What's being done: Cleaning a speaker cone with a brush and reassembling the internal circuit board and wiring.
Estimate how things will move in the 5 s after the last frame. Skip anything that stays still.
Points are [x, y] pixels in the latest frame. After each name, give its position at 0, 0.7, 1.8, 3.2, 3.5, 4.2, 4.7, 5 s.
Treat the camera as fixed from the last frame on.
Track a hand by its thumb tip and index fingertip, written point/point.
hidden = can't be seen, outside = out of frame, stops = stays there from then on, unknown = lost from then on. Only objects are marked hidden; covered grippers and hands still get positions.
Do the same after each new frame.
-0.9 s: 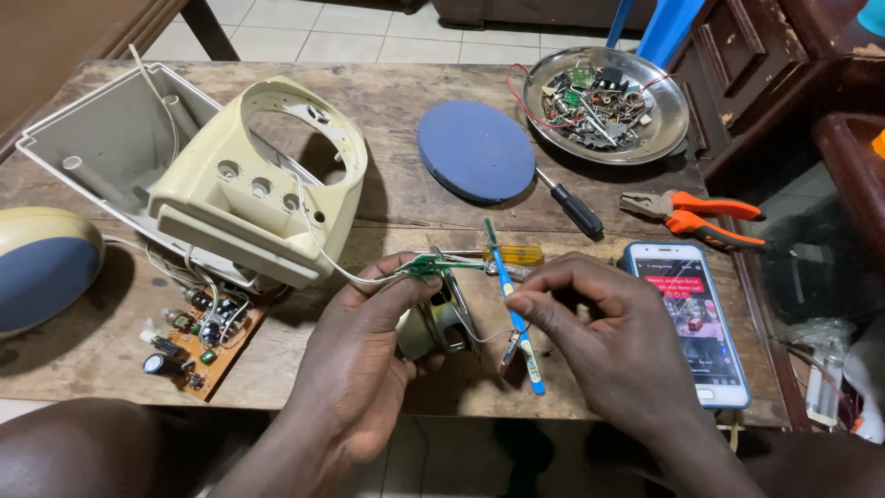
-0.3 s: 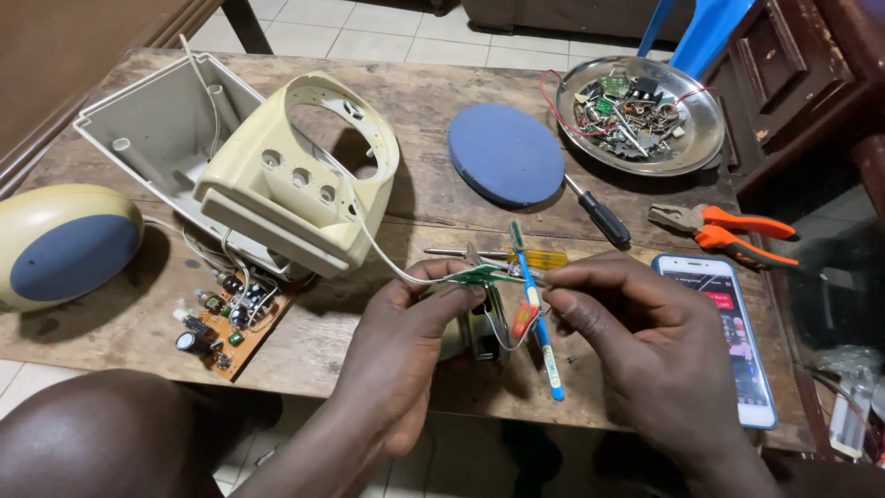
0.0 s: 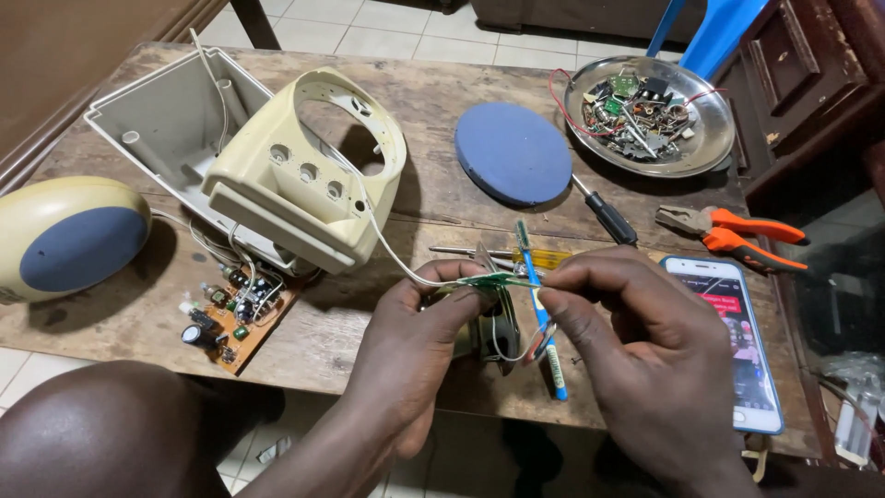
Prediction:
small green circuit board: [494, 281] [503, 295] [563, 261] [525, 302] [527, 314] [526, 320] [503, 293] [525, 259]
small round metal speaker driver: [484, 318] [493, 324] [489, 307] [513, 319] [517, 298] [525, 305] [505, 325] [505, 322]
left hand: [493, 283]/[484, 279] [511, 304]/[500, 291] [517, 310]/[492, 283] [514, 302]/[519, 293] [523, 302]/[520, 295] [528, 309]/[521, 304] [502, 287]/[495, 282] [512, 296]/[508, 262]
right hand: [547, 292]/[549, 287] [521, 305]/[543, 298] [555, 288]/[560, 275] [572, 327]/[579, 320] [597, 309]/[582, 298] [590, 327]/[594, 306] [548, 312]/[544, 307] [565, 297]/[567, 286]

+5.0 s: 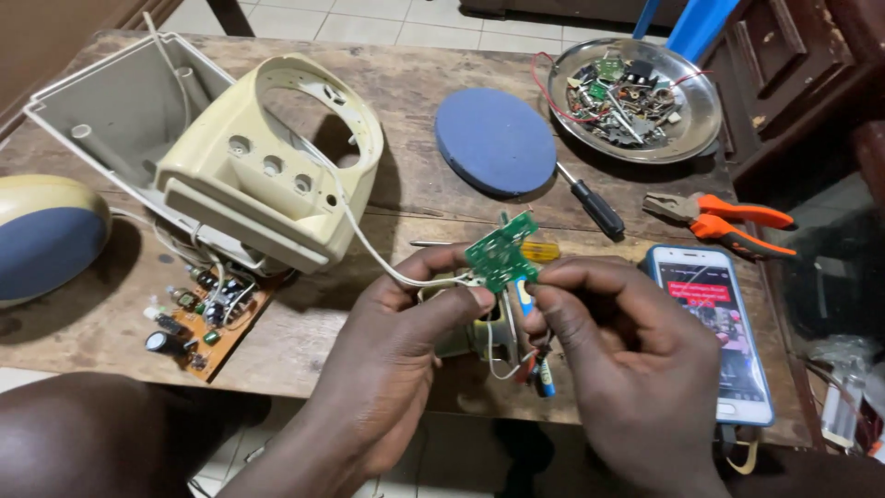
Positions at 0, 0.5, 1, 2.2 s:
small green circuit board: [503, 253] [511, 265] [504, 264] [540, 285]
left hand: [490, 293]/[487, 257] [504, 305]/[512, 228] [498, 303]/[502, 231] [515, 323]/[522, 290]
right hand: [546, 293]/[547, 281] [556, 291]/[548, 281] [530, 301]/[526, 288] [535, 308]/[555, 302]

